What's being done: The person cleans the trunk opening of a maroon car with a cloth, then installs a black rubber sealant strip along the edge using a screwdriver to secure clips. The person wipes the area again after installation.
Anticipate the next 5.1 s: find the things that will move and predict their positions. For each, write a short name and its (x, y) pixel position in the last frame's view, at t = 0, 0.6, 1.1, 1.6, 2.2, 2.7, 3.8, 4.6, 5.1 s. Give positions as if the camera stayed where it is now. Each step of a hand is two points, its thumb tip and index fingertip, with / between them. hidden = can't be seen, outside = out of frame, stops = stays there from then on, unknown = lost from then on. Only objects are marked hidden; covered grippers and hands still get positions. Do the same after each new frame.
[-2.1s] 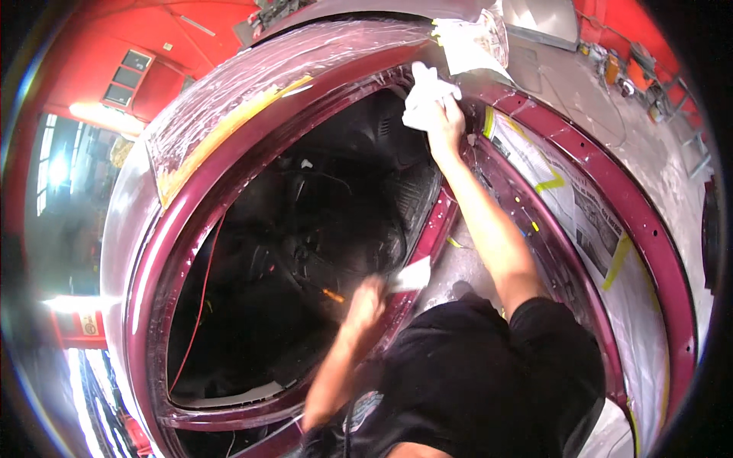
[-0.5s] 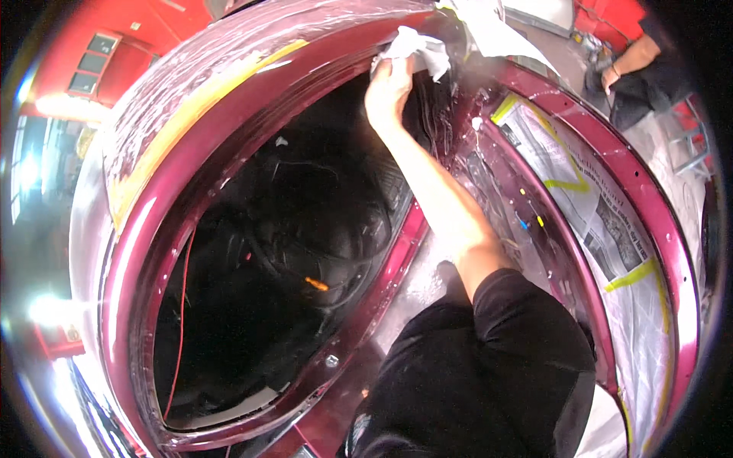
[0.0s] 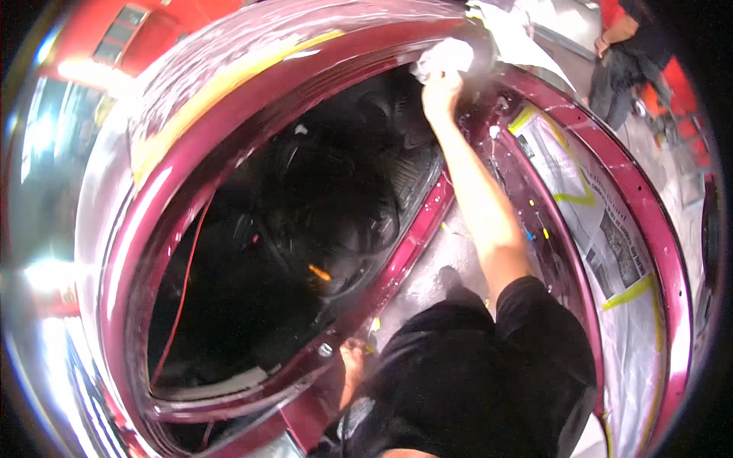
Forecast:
white cloth: (444, 58) (189, 245) (156, 317) (139, 349) (144, 327) (148, 401) (282, 390) (293, 400) (278, 416)
yellow-handled metal scraper: (369, 347) (378, 331) (393, 361) (386, 345) (389, 369) (409, 383) (432, 372) (442, 373) (430, 412)
left hand: (360, 343)/(361, 343) (367, 333)/(369, 335) (383, 363)/(387, 363) (377, 350)/(380, 349) (380, 374)/(384, 374) (406, 389)/(410, 388) (430, 377)/(432, 378) (453, 383)/(455, 380) (424, 417)/(427, 413)
right hand: (434, 68)/(433, 68) (198, 268)/(186, 267) (156, 317)/(152, 321) (157, 356)/(147, 365) (153, 336)/(138, 344) (159, 397)/(156, 406) (290, 383)/(280, 393) (296, 394)/(287, 400) (284, 411)/(267, 410)

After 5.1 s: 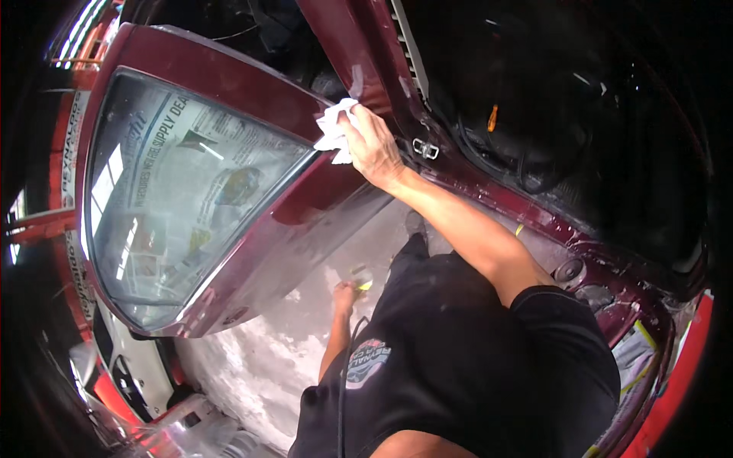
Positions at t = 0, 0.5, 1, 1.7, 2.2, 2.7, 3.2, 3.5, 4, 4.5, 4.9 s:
white cloth: (336, 128) (254, 92) (193, 58) (404, 166) (350, 138) (381, 161) (364, 139) (358, 62) (410, 132) outside hidden
yellow-handled metal scraper: (361, 285) (362, 288) (365, 281) (363, 279) (348, 285) (351, 278) (339, 281) hidden hidden hidden hidden
left hand: (353, 282)/(358, 282) (352, 283)/(357, 283) (357, 284)/(360, 287) (351, 280)/(355, 281) (341, 279)/(341, 283) (340, 273)/(343, 275) (332, 274)/(331, 276) (333, 281)/(333, 280) (327, 276)/(333, 272) (357, 244)/(361, 242) (367, 225)/(370, 224)
right hand: (347, 134)/(344, 110) (267, 96)/(272, 75) (196, 53)/(192, 32) (403, 173)/(400, 150) (355, 147)/(357, 128) (387, 172)/(388, 151) (374, 160)/(365, 146) (373, 96)/(373, 70) (408, 155)/(407, 149) outside (614, 20)/(611, 5)

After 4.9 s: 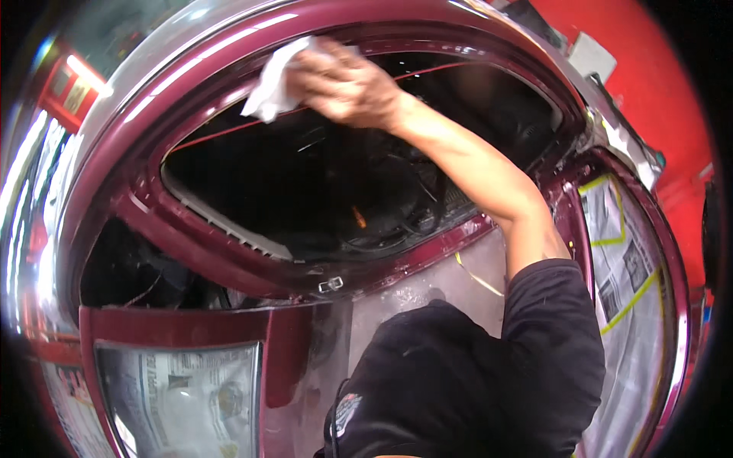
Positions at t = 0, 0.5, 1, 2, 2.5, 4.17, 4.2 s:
white cloth: (278, 80) (484, 162) (351, 279) (347, 273) (391, 277) (516, 186) (518, 179)
yellow-handled metal scraper: hidden hidden (386, 385) (370, 389) (392, 375) (397, 186) (392, 188)
left hand: (350, 367)/(352, 364) (350, 401)/(350, 399) (372, 396)/(374, 392) (359, 393)/(365, 388) (385, 372)/(384, 376) (393, 181)/(391, 174) (388, 183)/(385, 175)
right hand: (318, 95)/(306, 90) (485, 166)/(481, 169) (354, 283)/(351, 279) (332, 284)/(336, 277) (396, 274)/(399, 268) (514, 187)/(518, 188) (516, 180)/(521, 181)

